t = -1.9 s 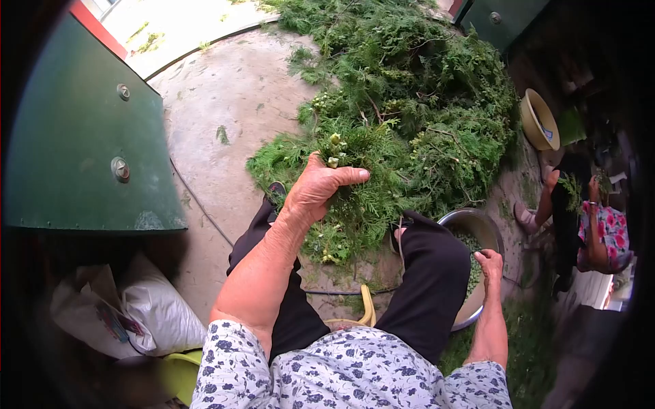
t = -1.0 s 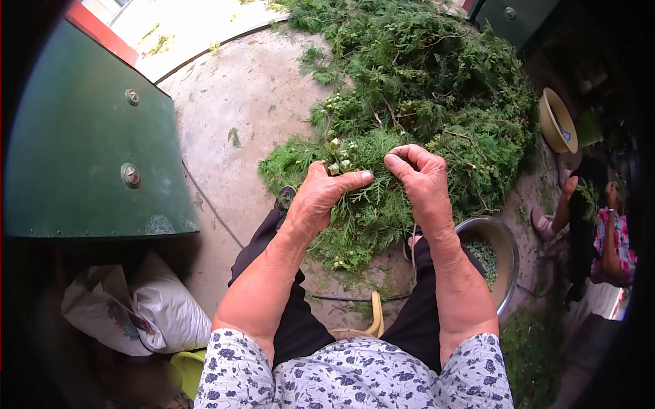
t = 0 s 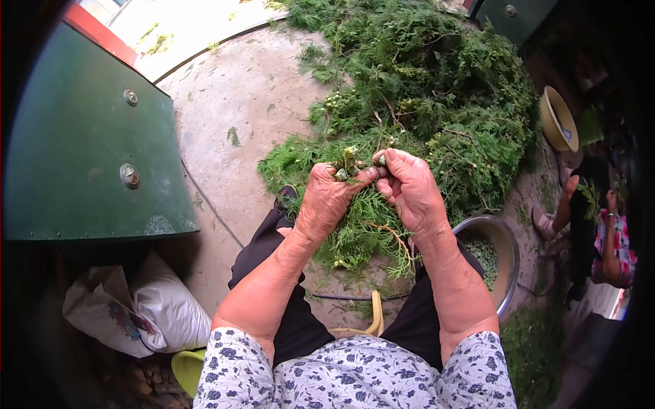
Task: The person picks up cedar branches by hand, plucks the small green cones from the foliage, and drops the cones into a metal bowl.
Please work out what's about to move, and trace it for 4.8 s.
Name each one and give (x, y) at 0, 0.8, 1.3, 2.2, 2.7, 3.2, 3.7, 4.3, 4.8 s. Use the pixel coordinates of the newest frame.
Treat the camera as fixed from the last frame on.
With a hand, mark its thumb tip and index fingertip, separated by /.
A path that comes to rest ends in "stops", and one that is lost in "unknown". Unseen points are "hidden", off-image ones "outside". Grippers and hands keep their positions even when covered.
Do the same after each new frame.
cedar branch with cone cluster: (365, 208) (370, 218) (375, 220) (377, 215) (373, 218) (371, 210) stops
handful of small green cones: (354, 164) (372, 179) (395, 162) (401, 154) (388, 173) (391, 174) (394, 174) (389, 177) (393, 162)
left hand: (377, 174)/(370, 178) (385, 189)/(379, 193) (391, 193)/(391, 193) (387, 181)/(381, 189) (385, 189)/(382, 192) (379, 173)/(368, 183) (377, 174)/(370, 182) (383, 177)/(377, 180) (384, 173)/(371, 182)
right hand: (389, 151)/(378, 161) (374, 159)/(372, 162) (406, 137)/(395, 154) (414, 140)/(402, 144) (388, 157)/(385, 171) (403, 158)/(396, 155) (375, 181)/(377, 167) (374, 185)/(374, 168) (405, 151)/(394, 155)

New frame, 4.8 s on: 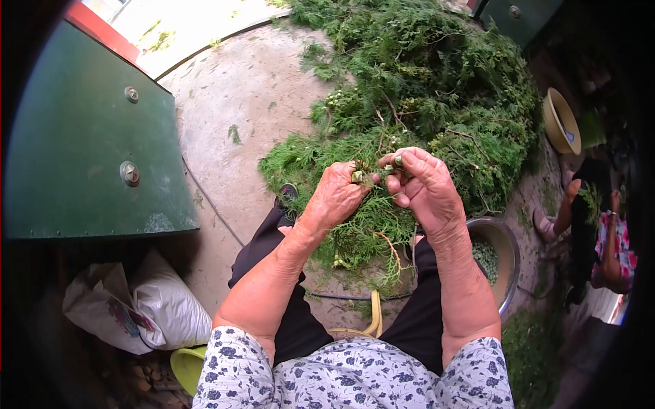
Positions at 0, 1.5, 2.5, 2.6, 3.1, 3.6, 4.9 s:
cedar branch with cone cluster: (370, 211) (367, 223) (367, 216) (366, 223) (368, 280) (340, 323) (346, 306)
handful of small green cones: (394, 165) (377, 182) (510, 230) (505, 255) hidden hidden hidden
left hand: (385, 175)/(371, 184) (369, 185)/(364, 180) (337, 165)/(346, 185) (336, 177)/(344, 193) (332, 243)/(354, 248) (313, 290)/(337, 294) (352, 298)/(351, 290)
right hand: (407, 153)/(395, 157) (364, 190)/(365, 181) (511, 228)/(509, 218) (509, 254)/(508, 244) (504, 299)/(505, 288) (365, 309)/(357, 302) (363, 285)/(364, 279)

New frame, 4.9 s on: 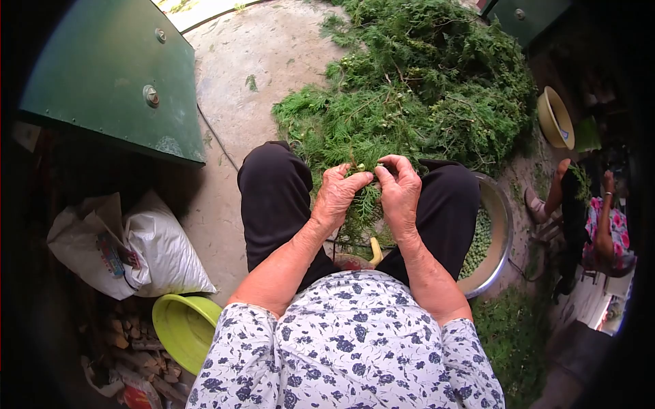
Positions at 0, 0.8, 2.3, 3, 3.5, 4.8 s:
cedar branch with cone cluster: (363, 189) (360, 190) (335, 146) (354, 134) (346, 200) hidden
left hand: (371, 177)/(370, 170) (365, 183)/(363, 178) (341, 147)/(332, 137) (293, 91)/(301, 89) (271, 55)/(275, 56) (253, 50)/(261, 49)
right hand: (380, 168)/(381, 163) (367, 170)/(368, 168) (342, 191)/(353, 151) (367, 140)/(364, 132) (342, 197)/(345, 200) (327, 150)/(323, 146)

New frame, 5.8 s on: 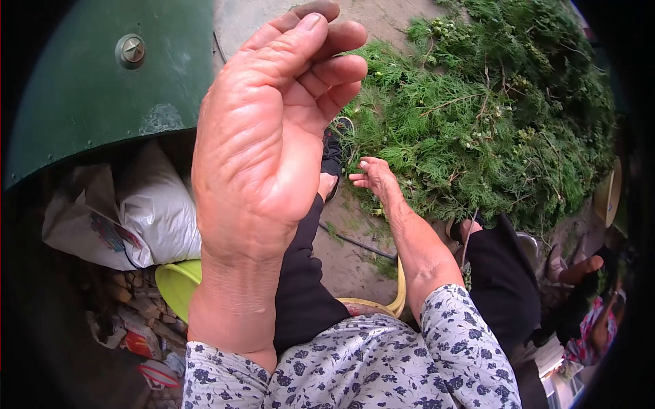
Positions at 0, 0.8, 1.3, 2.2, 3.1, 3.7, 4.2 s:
long curved cedar branch: hidden (463, 112) (548, 81) (490, 98) (569, 161) (576, 142) (566, 115)
left hand: (315, 19)/(340, 6) (313, 16)/(327, 8) (447, 41)/(447, 34) (473, 49)/(480, 60) (567, 184)/(558, 163) (567, 153)/(567, 157) (549, 109)/(566, 130)
right hand: (362, 163)/(361, 157) (493, 167)/(478, 172) (604, 227)/(594, 236) (486, 265)/(496, 257) (571, 190)/(569, 169) (600, 188)/(591, 160) (595, 182)/(578, 165)

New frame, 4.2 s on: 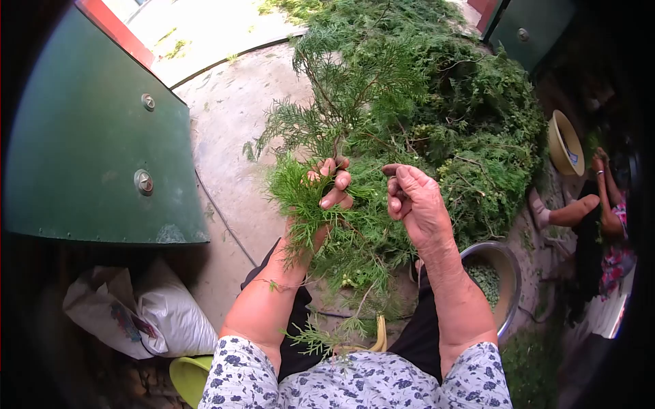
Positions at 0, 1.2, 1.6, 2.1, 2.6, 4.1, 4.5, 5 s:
long curved cedar branch: (338, 158) (374, 164) (392, 157) (364, 166) (356, 180) (348, 188) (345, 172) (354, 181)
left hand: (322, 165)/(344, 165) (369, 183)/(369, 175) (389, 202)/(385, 189) (335, 159)/(337, 149) (336, 170)/(326, 143) (335, 165)/(334, 164) (304, 153)/(301, 156) (323, 163)/(319, 166)
right hand: (402, 168)/(389, 169) (387, 179)/(384, 165) (388, 179)/(391, 177) (375, 215)/(371, 202) (366, 223)/(353, 213) (437, 153)/(425, 159) (506, 236)/(503, 231) (396, 229)/(423, 195)

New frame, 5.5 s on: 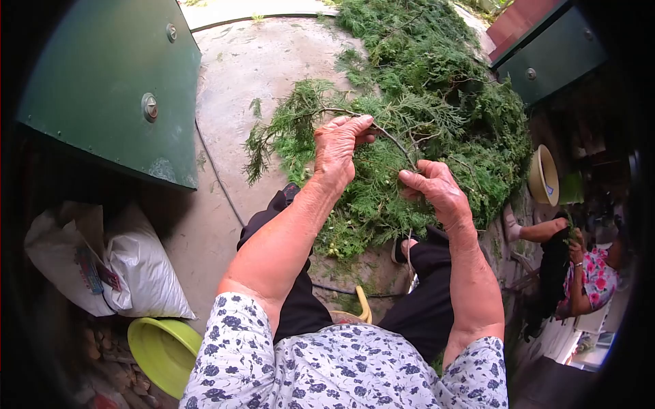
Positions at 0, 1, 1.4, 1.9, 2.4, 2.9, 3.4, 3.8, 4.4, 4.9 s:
long curved cedar branch: (377, 129) (393, 128) (357, 288) hidden hidden hidden hidden hidden hidden hidden
small cedar sprig: hidden hidden hidden hidden hidden (314, 219) (318, 204) (379, 149) hidden hidden
left hand: (369, 117)/(366, 118) (249, 106)/(251, 103) (238, 113)/(241, 109) (249, 103)/(252, 101) (231, 108)/(235, 106) (249, 108)/(257, 105) (302, 116)/(308, 114) (355, 151)/(362, 144) (286, 110)/(289, 107) (255, 121)/(257, 116)
right hand: (402, 172)/(403, 173) (446, 173)/(446, 188) (386, 267)/(398, 265) (433, 33)/(429, 32) (357, 197)/(353, 195) (328, 212)/(329, 209) (338, 205)/(339, 202) (388, 166)/(387, 160) (332, 184)/(330, 183) (310, 185)/(313, 179)

